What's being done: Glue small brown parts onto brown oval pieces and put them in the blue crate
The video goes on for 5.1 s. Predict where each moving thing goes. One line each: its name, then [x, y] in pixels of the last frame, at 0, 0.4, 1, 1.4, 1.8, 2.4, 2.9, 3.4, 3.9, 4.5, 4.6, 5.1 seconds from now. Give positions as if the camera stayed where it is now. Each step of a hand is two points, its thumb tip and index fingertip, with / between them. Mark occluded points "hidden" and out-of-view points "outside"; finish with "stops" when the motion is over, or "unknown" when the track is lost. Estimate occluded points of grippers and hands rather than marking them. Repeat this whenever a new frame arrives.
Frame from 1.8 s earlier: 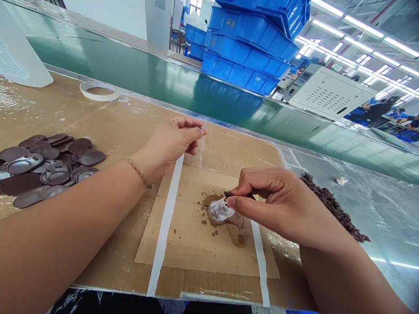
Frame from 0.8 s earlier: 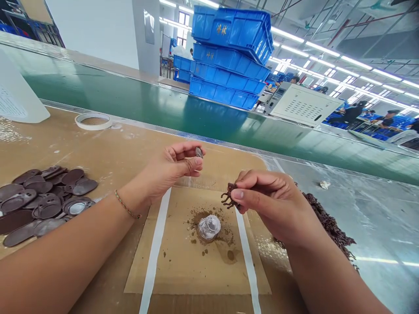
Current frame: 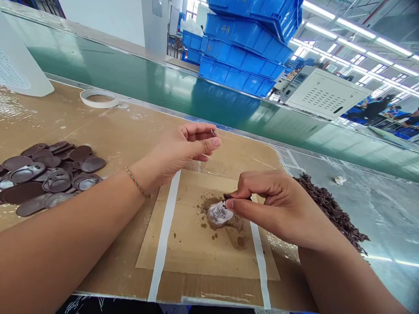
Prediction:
brown oval piece: [214, 133] [214, 133] [240, 148] [248, 159] [248, 162] [247, 160] [237, 171] [233, 180] stops
small brown pronged part: [227, 199] [227, 198] [272, 154] [268, 156] [263, 157] [259, 160] [260, 160] [259, 167] [262, 165] [257, 165] stops
left hand: [224, 140]/[223, 131] [225, 141]/[223, 130] [249, 160]/[254, 139] [255, 173]/[261, 148] [256, 173]/[260, 150] [254, 172]/[256, 149] [245, 176]/[244, 162] [248, 177]/[236, 169] [245, 178]/[240, 159] [248, 179]/[242, 157] [250, 180]/[245, 157] [245, 181]/[241, 156]
right hand: [231, 201]/[244, 217] [230, 199]/[241, 214] [283, 153]/[273, 154] [272, 159]/[268, 158] [262, 164]/[266, 162] [259, 164]/[262, 163] [262, 167]/[272, 177] [265, 166]/[270, 184] [270, 162]/[274, 182] [260, 164]/[273, 186] stops

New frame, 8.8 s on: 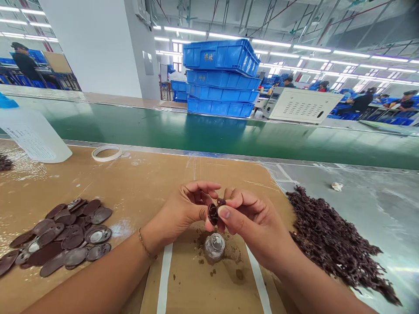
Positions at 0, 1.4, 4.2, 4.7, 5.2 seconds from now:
brown oval piece: [213, 214] [221, 195] hidden hidden hidden
small brown pronged part: [220, 206] [222, 194] hidden hidden hidden
left hand: [223, 218]/[219, 188] [225, 208]/[222, 183] unknown
right hand: [219, 208]/[235, 219] [242, 186]/[236, 192] unknown

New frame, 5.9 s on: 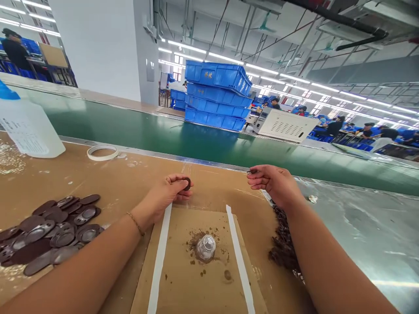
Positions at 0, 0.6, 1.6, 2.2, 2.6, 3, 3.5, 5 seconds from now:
brown oval piece: [185, 183] [191, 190] [192, 191] [192, 190] [192, 190] [204, 196] [219, 204] [217, 202]
small brown pronged part: [252, 172] [209, 230] [211, 234] [210, 237] [219, 227] [228, 210] [229, 195] [224, 200]
left hand: [190, 180]/[191, 179] [194, 188]/[195, 186] [194, 188]/[197, 188] [195, 188]/[197, 188] [194, 188]/[196, 188] [208, 197]/[207, 188] [225, 213]/[227, 193] [224, 207]/[223, 192]
right hand: [254, 165]/[251, 173] [213, 232]/[209, 233] [212, 234]/[211, 242] [212, 237]/[214, 247] [215, 225]/[218, 233] [226, 202]/[225, 205] [232, 190]/[226, 194] [224, 201]/[222, 206]

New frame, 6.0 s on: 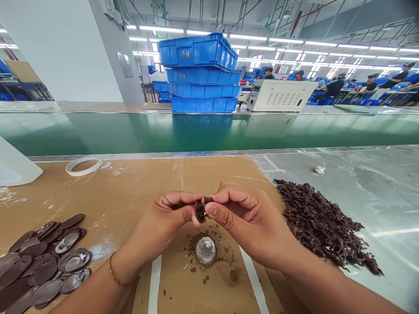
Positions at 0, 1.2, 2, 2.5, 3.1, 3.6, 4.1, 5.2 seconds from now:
left hand: [205, 206]/[206, 204] [208, 207]/[205, 203] [202, 214]/[202, 207] [202, 214]/[203, 203] [205, 213]/[202, 205] [203, 212]/[203, 203] [203, 204]/[201, 202] [204, 203]/[200, 200]

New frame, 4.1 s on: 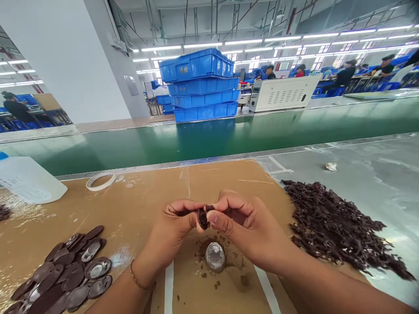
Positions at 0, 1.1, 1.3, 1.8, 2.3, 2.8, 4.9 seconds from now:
brown oval piece: [202, 219] [202, 219] [202, 219] [202, 219] [202, 220] [211, 214] hidden
left hand: [207, 210]/[205, 209] [208, 210]/[204, 207] [207, 211]/[203, 207] [207, 211]/[203, 207] [207, 212]/[203, 207] [213, 219]/[216, 204] unknown
right hand: [206, 213]/[215, 230] [206, 215]/[213, 230] [205, 218]/[211, 231] [206, 217]/[211, 230] [206, 214]/[211, 228] [213, 206]/[211, 210] unknown

